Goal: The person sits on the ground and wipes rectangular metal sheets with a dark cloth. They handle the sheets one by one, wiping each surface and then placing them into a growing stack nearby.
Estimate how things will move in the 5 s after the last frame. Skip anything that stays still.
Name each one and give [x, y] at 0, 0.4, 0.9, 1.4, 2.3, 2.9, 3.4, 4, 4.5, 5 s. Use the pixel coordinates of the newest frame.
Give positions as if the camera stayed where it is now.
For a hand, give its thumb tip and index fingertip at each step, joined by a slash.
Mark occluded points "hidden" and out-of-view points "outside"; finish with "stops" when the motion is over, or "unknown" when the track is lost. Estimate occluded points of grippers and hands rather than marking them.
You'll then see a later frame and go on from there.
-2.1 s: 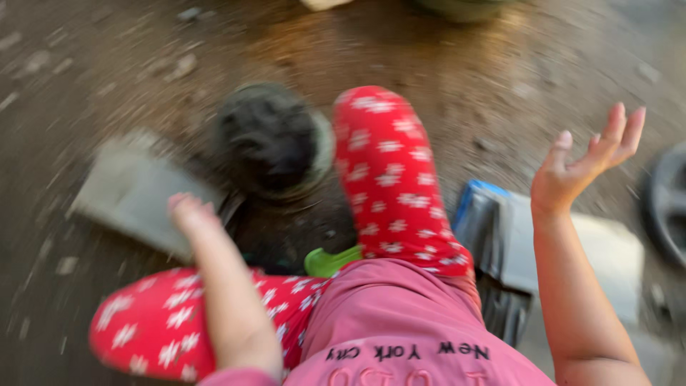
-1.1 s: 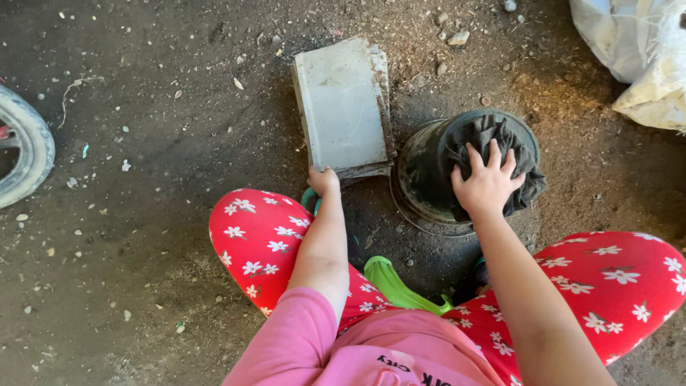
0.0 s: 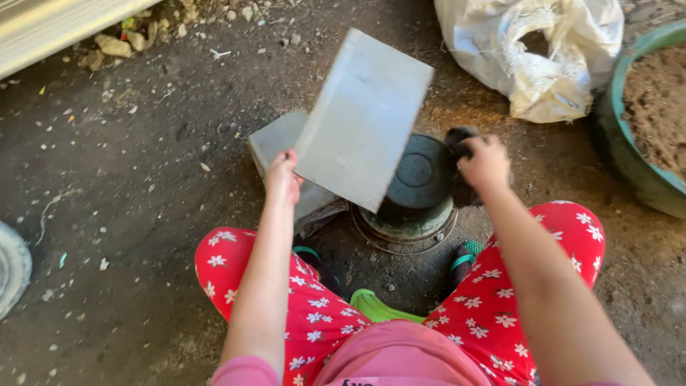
dark cloth: [465, 161] [441, 144] [391, 196] [511, 157] [453, 153] [450, 158] [497, 163] [493, 139] [564, 152] [561, 158]
rectangular metal sheet: [362, 120] [392, 193] [408, 188] [407, 193] [404, 199] [399, 179] [406, 174] [412, 180] [412, 180] [403, 194]
left hand: [294, 152]/[298, 149] [332, 172]/[325, 174] [331, 203]/[334, 203] [330, 188]/[337, 193] [337, 200]/[342, 200] [348, 199]/[351, 199] [353, 200]/[355, 198] [429, 174]/[443, 186] [472, 112]/[461, 102] [386, 134]/[360, 123]
right hand: [461, 161]/[462, 144] [442, 151]/[436, 130] [374, 219]/[367, 197] [488, 144]/[487, 128] [431, 145]/[423, 132] [451, 169]/[440, 154] [490, 166]/[483, 149] [513, 157]/[507, 124] [575, 151]/[570, 118] [577, 157]/[570, 124]

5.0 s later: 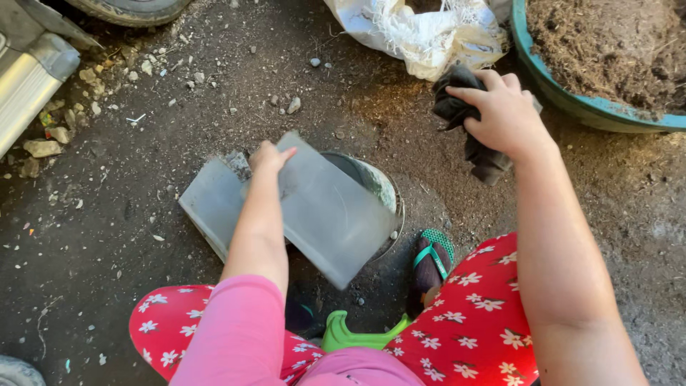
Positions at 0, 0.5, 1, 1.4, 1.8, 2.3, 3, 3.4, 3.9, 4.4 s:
dark cloth: [472, 118] [395, 145] [324, 185] [437, 121] [328, 188] [459, 157] [254, 170] [458, 132] [400, 193] [411, 161]
rectangular metal sheet: [330, 209] [329, 197] [333, 196] [336, 198] [333, 200] [333, 197] [317, 183] [313, 178] [312, 172] [311, 160]
left hand: [299, 151]/[273, 148] [264, 221]/[270, 223] [283, 229]/[276, 234] [286, 235]/[280, 237] [280, 230]/[273, 233] [274, 220]/[275, 225] [238, 185]/[233, 176] [253, 190]/[251, 185] [249, 192]/[243, 190] [297, 191]/[282, 181]
right hand: [470, 125]/[450, 92] [389, 155]/[369, 132] [302, 213]/[288, 199] [409, 100]/[421, 82] [318, 216]/[303, 202] [443, 145]/[445, 130] [240, 196]/[216, 175] [459, 108]/[453, 93] [396, 151]/[391, 138] unknown

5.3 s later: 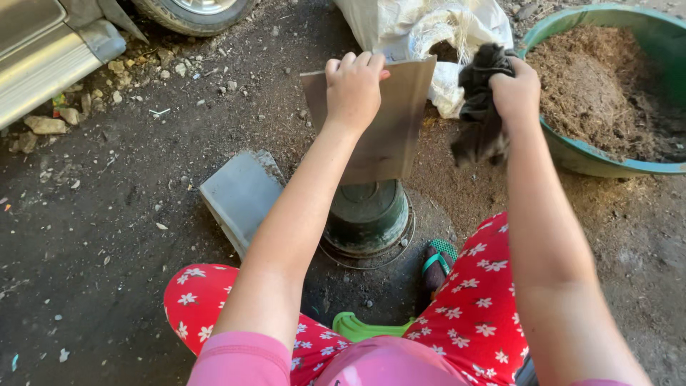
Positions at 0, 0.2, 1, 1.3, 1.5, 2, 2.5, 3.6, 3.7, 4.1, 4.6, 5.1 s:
dark cloth: [482, 102] [416, 115] [456, 183] [471, 185] [470, 165] [464, 107] [351, 176] [363, 177] [336, 198] [406, 164] [479, 122] [491, 127]
rectangular metal sheet: [375, 123] [373, 123] [365, 160] [360, 186] [358, 188] [366, 187] [359, 201] [366, 206] [367, 206] [357, 209] [355, 192] [355, 192]
left hand: [384, 67]/[379, 66] [379, 73]/[374, 73] [318, 180]/[324, 178] [296, 225]/[304, 217] [287, 207]/[285, 207] [311, 179]/[298, 169] [314, 216]/[317, 225] [310, 223]/[308, 226] [305, 222]/[302, 222] [307, 225]/[303, 227] [348, 182]/[333, 164] [415, 67]/[417, 81]
right hand: [493, 74]/[490, 52] [435, 100]/[435, 76] [471, 166]/[483, 147] [489, 172]/[492, 153] [498, 161]/[489, 143] [468, 111]/[461, 87] [354, 165]/[342, 151] [360, 187]/[349, 181] [310, 216]/[300, 208] [390, 162]/[385, 155] [495, 106]/[496, 82] [483, 115]/[485, 95]

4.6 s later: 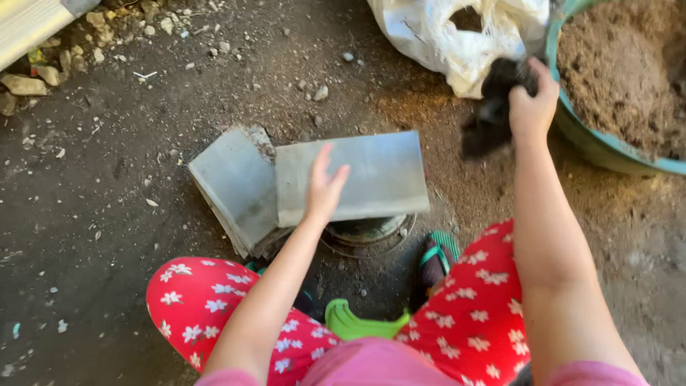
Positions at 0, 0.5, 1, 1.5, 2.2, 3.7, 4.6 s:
dark cloth: [496, 107] [510, 115] [515, 118] [499, 123] [465, 138] [341, 182] [310, 173]
rectangular metal sheet: [352, 178] [352, 178] [352, 178] [344, 176] [367, 187] [346, 182] [354, 176]
left hand: [345, 168]/[329, 147] [428, 39]/[429, 55] [412, 100]/[416, 118] [400, 208]/[400, 210] [290, 178]/[282, 180] [279, 200]/[285, 208] [284, 188]/[287, 188]
right hand: [516, 90]/[522, 61] [501, 100]/[507, 76] [525, 99]/[531, 73] [517, 109]/[518, 80] [473, 127]/[469, 101] [320, 211]/[308, 198] [287, 190]/[272, 183]

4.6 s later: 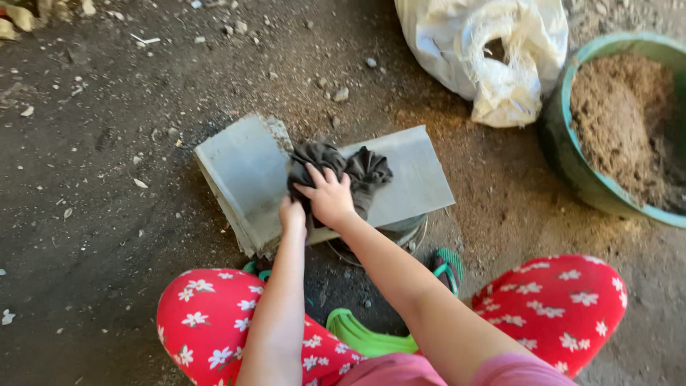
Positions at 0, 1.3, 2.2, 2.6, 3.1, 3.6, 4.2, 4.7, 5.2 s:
dark cloth: [339, 177] [474, 173] [375, 174] [395, 191] [395, 191] [395, 191] [395, 191] [395, 191] [399, 177]
rectangular metal sheet: [370, 184] [345, 149] [338, 52] [389, 78] outside outside outside outside hidden
left hand: [298, 186]/[299, 186] [268, 160]/[269, 157] [275, 156]/[272, 160] [314, 158]/[311, 157] [350, 151]/[344, 139] [327, 148]/[324, 135] [311, 160]/[308, 158] [276, 199]/[279, 203] [267, 220]/[250, 230]
right hand: [314, 191]/[297, 181] [476, 151]/[478, 135] [381, 182]/[390, 154] [430, 164]/[435, 138] outside outside outside [393, 192]/[405, 162] [382, 194]/[393, 169]

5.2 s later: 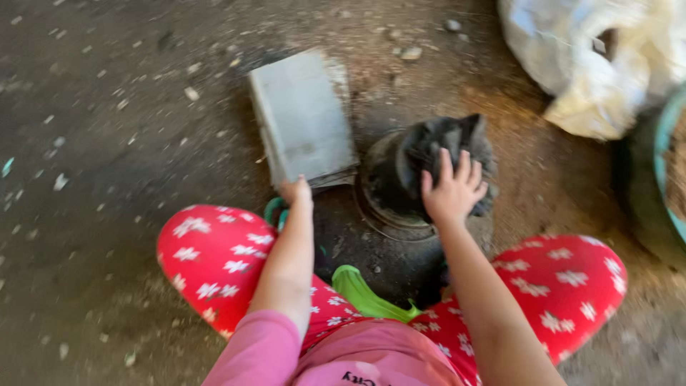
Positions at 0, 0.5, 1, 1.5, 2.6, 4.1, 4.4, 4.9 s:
dark cloth: [450, 161] [449, 163] [448, 162] [448, 162] [388, 177] [491, 127] [558, 140] [485, 170]
rectangular metal sheet: [302, 118] [301, 117] [312, 115] [306, 107] [437, 163] [415, 180] [431, 173] [420, 165]
left hand: [301, 168]/[282, 173] [299, 179]/[283, 175] [317, 176]/[309, 182] [287, 153]/[283, 155] [346, 141]/[352, 143] [347, 152]/[340, 157] [347, 147]/[343, 140] [340, 147]/[337, 145]

